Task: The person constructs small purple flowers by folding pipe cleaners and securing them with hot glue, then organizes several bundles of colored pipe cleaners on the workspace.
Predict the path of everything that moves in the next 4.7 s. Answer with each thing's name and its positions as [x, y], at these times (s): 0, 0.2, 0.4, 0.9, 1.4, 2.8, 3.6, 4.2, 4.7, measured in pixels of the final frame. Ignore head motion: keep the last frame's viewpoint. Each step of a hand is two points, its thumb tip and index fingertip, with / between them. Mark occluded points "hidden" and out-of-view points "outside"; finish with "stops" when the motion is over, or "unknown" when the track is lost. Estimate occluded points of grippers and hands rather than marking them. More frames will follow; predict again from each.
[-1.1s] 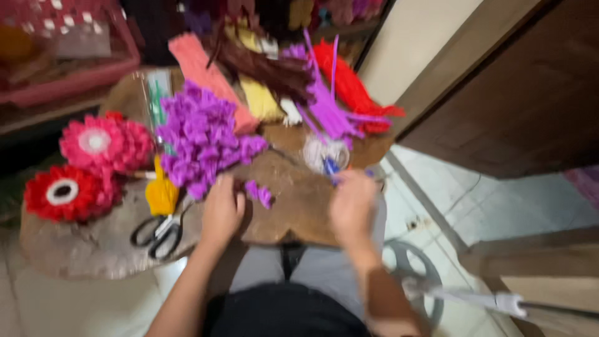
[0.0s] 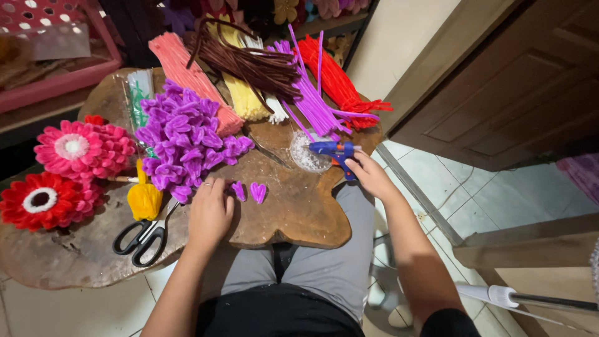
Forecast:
blue hot glue gun: [335, 153] [338, 155] [338, 153] [324, 150] [332, 162] [335, 131] [309, 149] stops
clear round plastic dish: [310, 152] [310, 152] [310, 152] [310, 152] [310, 152] [308, 151] [299, 159] stops
left hand: [227, 197]/[227, 186] [227, 197]/[227, 187] [227, 197]/[226, 188] [227, 196]/[227, 188] [227, 196]/[227, 191] [309, 196]/[318, 172] [303, 194]/[301, 182] [308, 203]/[307, 180] [308, 201]/[306, 177]
right hand: [344, 161]/[342, 160] [343, 167]/[343, 162] [345, 164]/[345, 159] [326, 163]/[331, 159] [333, 174]/[336, 170] [338, 160]/[345, 148] [324, 172]/[325, 153] [296, 128]/[301, 129] [302, 131]/[306, 129]

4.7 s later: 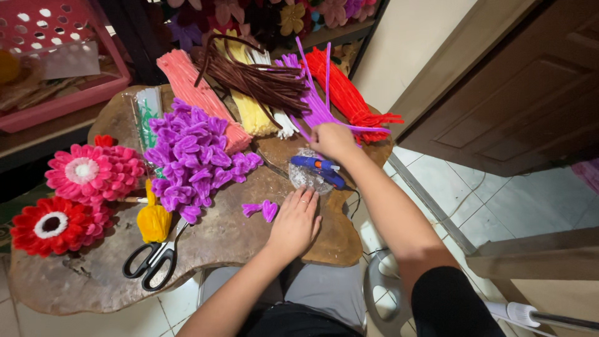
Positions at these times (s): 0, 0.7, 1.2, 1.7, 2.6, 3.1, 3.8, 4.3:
folded purple pipe cleaner petal: [250, 209] [250, 209] [250, 209] [250, 209] [257, 223] stops
folded purple pipe cleaner petal: hidden hidden hidden hidden hidden [245, 165] [286, 202] [263, 266]
left hand: [320, 219]/[317, 194] [321, 221]/[318, 196] [318, 217]/[311, 195] [322, 224]/[323, 203] [264, 223]/[258, 210] [219, 212]/[225, 203] [227, 212]/[231, 202] [242, 225]/[255, 223]
right hand: [311, 146]/[316, 144] [329, 186]/[334, 168] [339, 176]/[341, 163] [362, 186]/[362, 171] [284, 219]/[281, 205] [244, 177]/[238, 156] [290, 207]/[292, 188] [259, 262]/[257, 258]

